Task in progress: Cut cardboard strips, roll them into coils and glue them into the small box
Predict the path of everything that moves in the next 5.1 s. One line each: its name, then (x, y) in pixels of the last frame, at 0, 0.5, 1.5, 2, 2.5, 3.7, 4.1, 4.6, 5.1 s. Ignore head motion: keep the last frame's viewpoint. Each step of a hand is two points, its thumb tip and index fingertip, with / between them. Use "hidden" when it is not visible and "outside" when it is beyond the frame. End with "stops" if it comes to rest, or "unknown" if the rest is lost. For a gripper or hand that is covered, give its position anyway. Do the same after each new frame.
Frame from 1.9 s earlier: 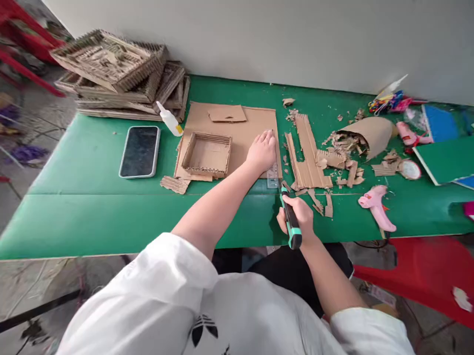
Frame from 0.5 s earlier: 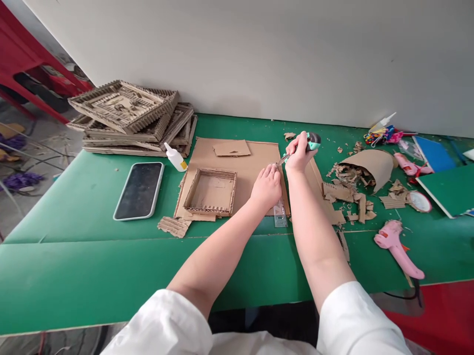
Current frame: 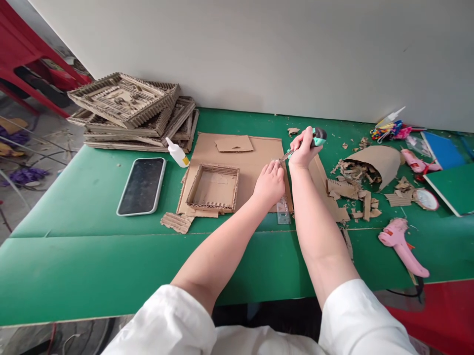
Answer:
black and green utility knife: (305, 144) (302, 149) (296, 157) (296, 159) (295, 161) hidden (298, 166) (299, 168) (298, 170)

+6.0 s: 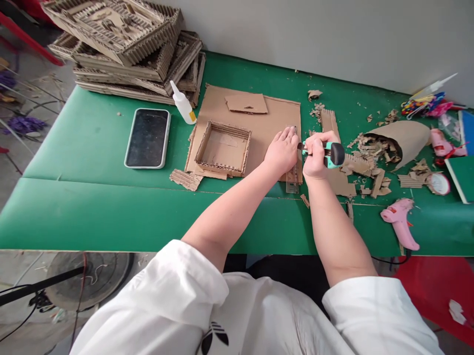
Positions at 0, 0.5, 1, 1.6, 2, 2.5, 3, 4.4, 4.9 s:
black and green utility knife: (323, 157) (326, 171) (330, 185) (333, 197) (336, 219) (353, 221) (355, 217) (358, 217) (338, 204)
clear plastic ruler: (292, 173) (292, 173) (292, 173) (292, 173) (292, 173) (285, 163) (281, 156) stops

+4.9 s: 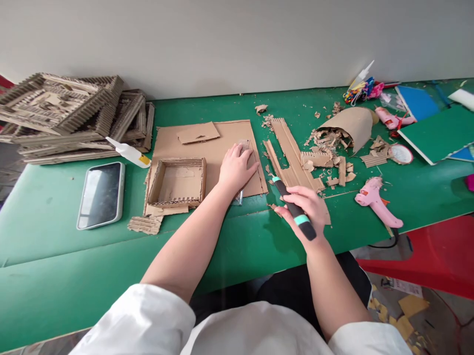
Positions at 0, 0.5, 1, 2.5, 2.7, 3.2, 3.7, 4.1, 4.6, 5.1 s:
black and green utility knife: (293, 207) (277, 198) (280, 198) (276, 111) (277, 113) (277, 113) (280, 116) (281, 115) stops
clear plastic ruler: (240, 173) (241, 164) (241, 166) (241, 160) stops
left hand: (256, 163)/(251, 152) (261, 188)/(253, 168) (258, 195)/(257, 175) (263, 171)/(260, 158) stops
right hand: (280, 207)/(284, 199) (291, 205)/(268, 196) (289, 202)/(272, 196) (273, 95)/(275, 105) (274, 95)/(276, 105) (273, 95)/(275, 106) (278, 101)/(280, 110) (278, 99)/(281, 107) (279, 103)/(283, 110) (283, 99)/(286, 109)

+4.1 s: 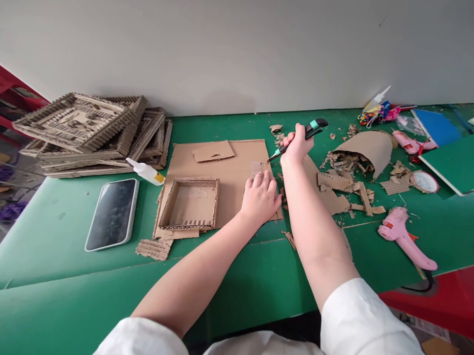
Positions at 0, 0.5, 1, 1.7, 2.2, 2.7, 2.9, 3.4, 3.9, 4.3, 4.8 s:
black and green utility knife: (299, 139) (303, 139) (296, 139) (295, 135) hidden (302, 130) (307, 132) (307, 134) (306, 139) stops
right hand: (298, 123)/(300, 131) (297, 127)/(301, 135) (303, 125)/(305, 134) (299, 125)/(301, 135) (272, 124)/(279, 130) (300, 119)/(301, 131) (298, 121)/(300, 133) (295, 130)/(299, 135) (303, 132)/(306, 138) (303, 130)/(304, 137) (298, 131)/(303, 139)

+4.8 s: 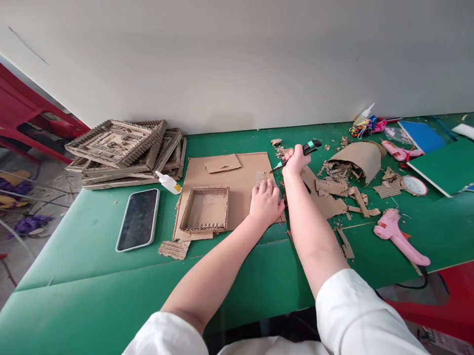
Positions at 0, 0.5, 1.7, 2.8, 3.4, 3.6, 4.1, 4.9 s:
black and green utility knife: (298, 155) (308, 150) (284, 173) (284, 184) stops
clear plastic ruler: (261, 190) (261, 190) (261, 190) (259, 192) (257, 201) stops
left hand: (282, 199)/(276, 189) (286, 196)/(279, 188) (153, 208)/(117, 186) (271, 197)/(266, 184) (140, 257)/(126, 239) (146, 255)/(133, 239) (143, 255)/(129, 237) (148, 250)/(134, 231)
right hand: (296, 144)/(300, 151) (309, 135)/(311, 141) (281, 176)/(281, 168) unknown

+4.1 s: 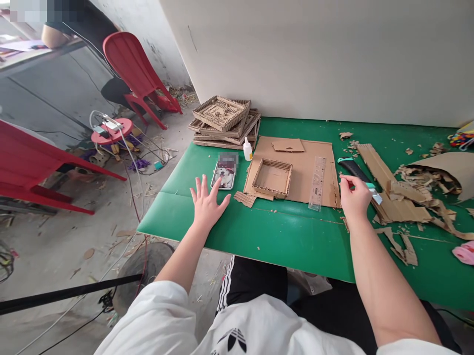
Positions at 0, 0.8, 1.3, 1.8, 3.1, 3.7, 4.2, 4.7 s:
black and green utility knife: (359, 176) (359, 176) (359, 176) (359, 176) (359, 176) (359, 176) (359, 176) (356, 167)
left hand: (228, 195)/(220, 180) (230, 193)/(223, 178) (226, 183)/(218, 169) (211, 158)/(221, 160) (224, 167)/(232, 170) (225, 167)/(228, 162) (272, 190)/(276, 188) (335, 194)/(338, 185)
right hand: (344, 180)/(340, 177) (343, 179)/(339, 176) (342, 179)/(338, 177) (338, 180)/(336, 177) (338, 180)/(337, 176) (338, 180)/(337, 177) (353, 177)/(352, 170) (348, 174)/(356, 172)

